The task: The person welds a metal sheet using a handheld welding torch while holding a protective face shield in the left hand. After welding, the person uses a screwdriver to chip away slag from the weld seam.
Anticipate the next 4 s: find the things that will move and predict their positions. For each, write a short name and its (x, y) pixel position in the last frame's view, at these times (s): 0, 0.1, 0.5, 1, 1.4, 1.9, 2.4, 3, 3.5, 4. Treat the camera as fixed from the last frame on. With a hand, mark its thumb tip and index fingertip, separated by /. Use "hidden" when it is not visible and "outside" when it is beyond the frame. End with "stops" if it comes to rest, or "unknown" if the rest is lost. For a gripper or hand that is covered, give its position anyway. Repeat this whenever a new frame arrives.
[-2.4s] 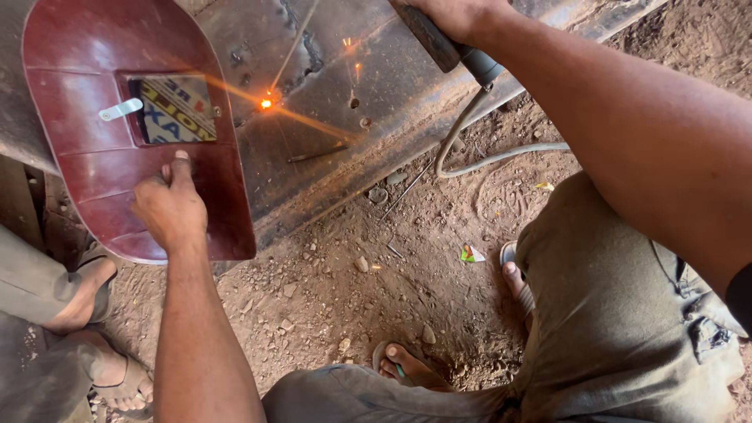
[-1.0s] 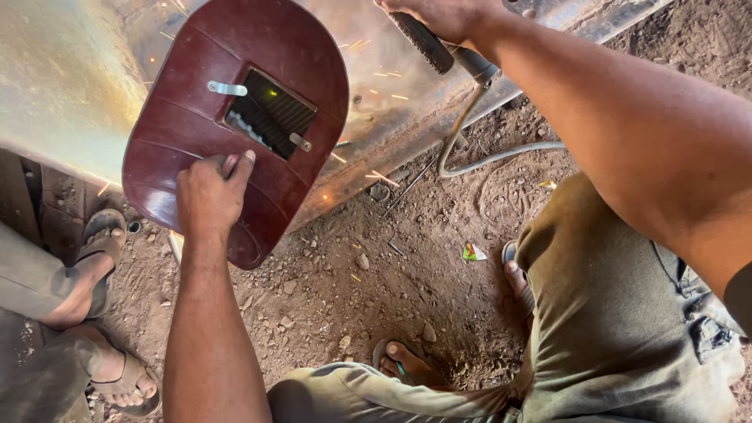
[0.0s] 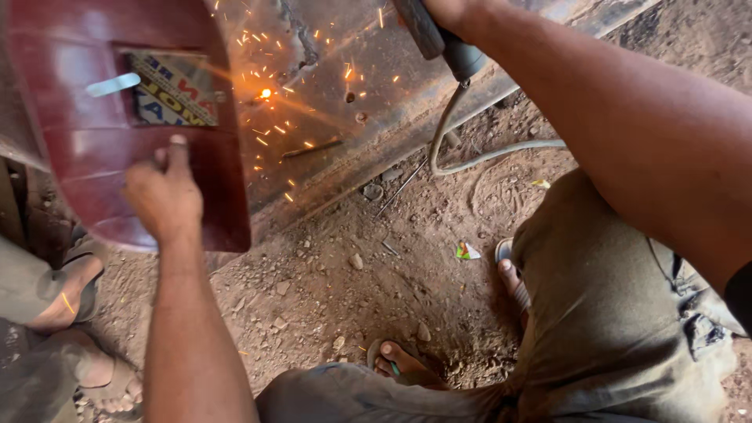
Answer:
dark red welding face shield: (133, 115) (130, 118) (137, 123) (153, 127) (216, 137) (217, 140) (220, 139) (210, 130) (136, 121) (152, 124)
black welding torch (electrode holder): (439, 28) (443, 29) (441, 31) (433, 35) (416, 37) (413, 37) (410, 36) (422, 40) stops
left hand: (179, 138)/(176, 164) (169, 141)/(167, 168) (176, 146)/(172, 173) (187, 151)/(183, 179) (229, 160)/(215, 177) (233, 164)/(214, 172) (234, 165)/(215, 174) (227, 153)/(208, 162) (177, 147)/(175, 175) (187, 149)/(185, 176)
right hand: outside/(418, 6) outside/(429, 5) outside/(416, 8) (378, 6)/(399, 17) (360, 11)/(377, 25) (354, 12)/(366, 19) (351, 9)/(359, 14) (365, 11)/(377, 18) (374, 5)/(395, 18) (366, 12)/(388, 24)

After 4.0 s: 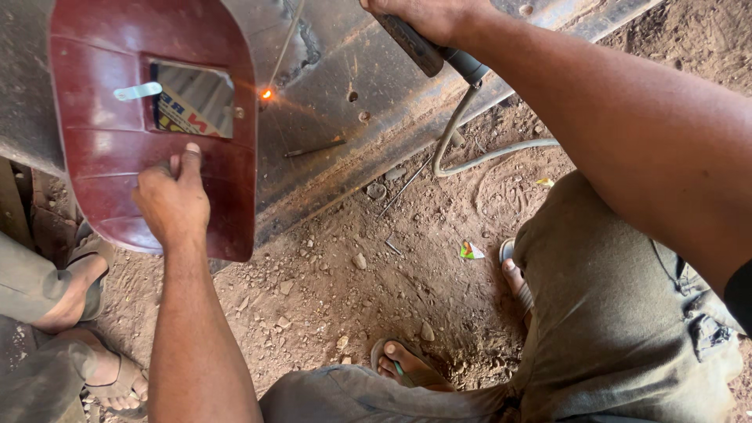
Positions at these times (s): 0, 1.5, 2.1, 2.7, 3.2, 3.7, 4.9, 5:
dark red welding face shield: (155, 121) (161, 116) (126, 120) (132, 124) (234, 129) (191, 127) (109, 135) (110, 137)
black welding torch (electrode holder): (431, 35) hidden (453, 29) (447, 30) (431, 33) (438, 32) (415, 45) (413, 45)
left hand: (190, 146)/(188, 174) (197, 143)/(198, 173) (167, 142)/(167, 174) (175, 150)/(177, 174) (246, 152)/(228, 164) (212, 151)/(203, 165) (146, 154)/(152, 183) (149, 157)/(150, 181)

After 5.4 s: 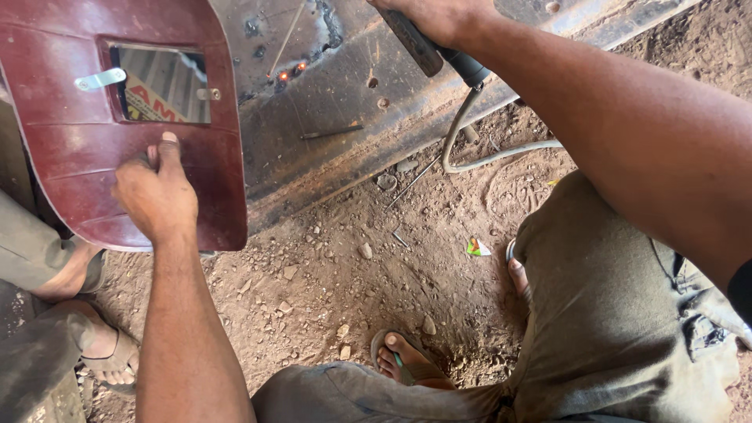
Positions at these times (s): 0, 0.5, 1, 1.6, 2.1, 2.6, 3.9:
dark red welding face shield: (125, 113) (139, 112) (215, 119) (222, 125) (223, 125) (225, 124) (191, 121)
black welding torch (electrode holder): (434, 35) (433, 37) (418, 39) (416, 40) stops
left hand: (168, 136)/(162, 159) (180, 137)/(175, 160) (227, 144)/(213, 167) (235, 148)/(218, 171) (237, 148)/(218, 169) (238, 148)/(218, 168) (204, 144)/(195, 164)
right hand: (379, 9)/(405, 19) (376, 12)/(400, 17) (363, 7)/(377, 14) (358, 10)/(369, 15) (357, 10)/(371, 18) (353, 8)/(372, 22) (357, 14)/(378, 29)

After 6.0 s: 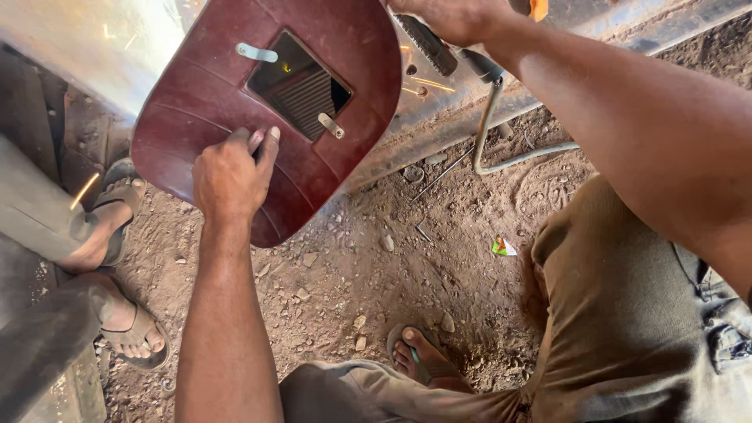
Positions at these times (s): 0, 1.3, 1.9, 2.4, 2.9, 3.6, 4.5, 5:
dark red welding face shield: (266, 107) (265, 111) (292, 131) (370, 207) (143, 101) (138, 116) (166, 118) (253, 119)
black welding torch (electrode holder): (447, 35) (443, 40) (455, 32) (476, 29) (427, 25) (447, 24) (423, 38) (419, 41)
left hand: (274, 131)/(253, 152) (273, 136)/(254, 156) (292, 152)/(269, 160) (356, 218)/(332, 216) (198, 135)/(191, 164) (183, 152)/(180, 166) (207, 145)/(197, 166) (266, 148)/(243, 167)
right hand: (391, 8)/(395, 1) (385, 5)/(399, 9) (408, 8)/(428, 15) outside/(462, 4) outside outside (380, 22)/(397, 9) (380, 16)/(392, 14)

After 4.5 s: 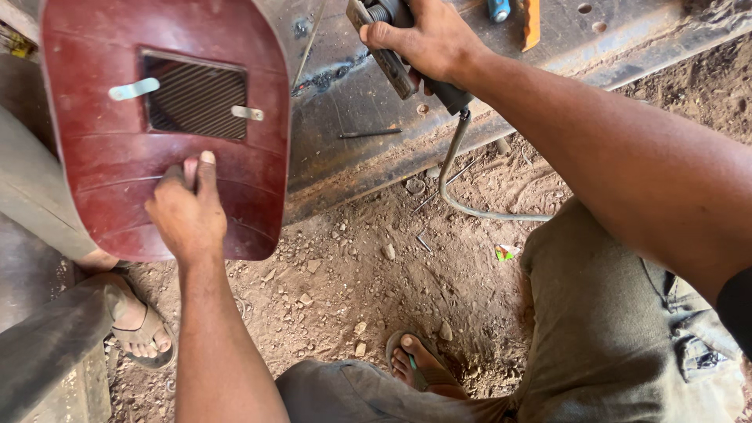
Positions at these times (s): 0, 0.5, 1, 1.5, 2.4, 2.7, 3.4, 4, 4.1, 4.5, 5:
dark red welding face shield: (168, 128) (249, 129) (252, 129) (252, 132) (251, 133) (250, 135) (251, 134) (252, 136) (254, 137) (255, 139) (152, 118)
left hand: (206, 153)/(198, 173) (261, 156)/(241, 174) (262, 158)/(242, 177) (264, 159)/(242, 178) (263, 161)/(241, 180) (262, 160)/(241, 179) (262, 162)/(240, 180) (261, 165)/(241, 184) (263, 165)/(242, 184) (264, 166)/(244, 183) (198, 148)/(190, 166)
right hand: (367, 36)/(386, 22) (368, 29)/(383, 26) (376, 29)/(388, 25) (362, 27)/(372, 10) (360, 27)/outside (366, 28)/(381, 28) (356, 26)/(378, 38) (364, 28)/(385, 50) (356, 26)/(377, 45) (355, 27)/(372, 30) (361, 32)/(371, 46)

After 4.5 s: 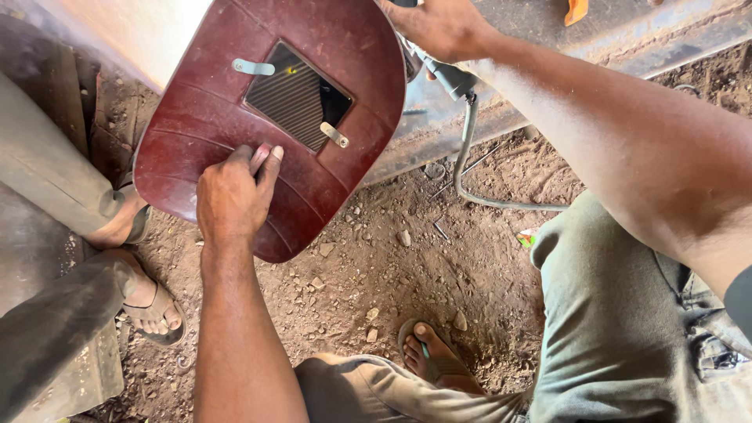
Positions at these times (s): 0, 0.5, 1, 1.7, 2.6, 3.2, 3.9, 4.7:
dark red welding face shield: (270, 120) (166, 93) (141, 106) (222, 109) (156, 101) (178, 104) (272, 106) (275, 109)
black welding torch (electrode holder): (428, 43) (426, 43) (428, 46) (421, 49) (448, 39) (462, 37) (451, 34) (451, 30)
left hand: (278, 149)/(257, 166) (212, 127)/(204, 146) (186, 132)/(186, 163) (242, 136)/(232, 151) (205, 131)/(198, 158) (217, 135)/(207, 156) (283, 133)/(259, 148) (285, 133)/(265, 147)
right hand: (380, 5)/(396, 10) (387, 10)/(395, 27) (379, 20)/(403, 33) (373, 29)/(387, 22) (401, 31)/(419, 13) (414, 35)/outside (397, 27)/outside (390, 23)/outside

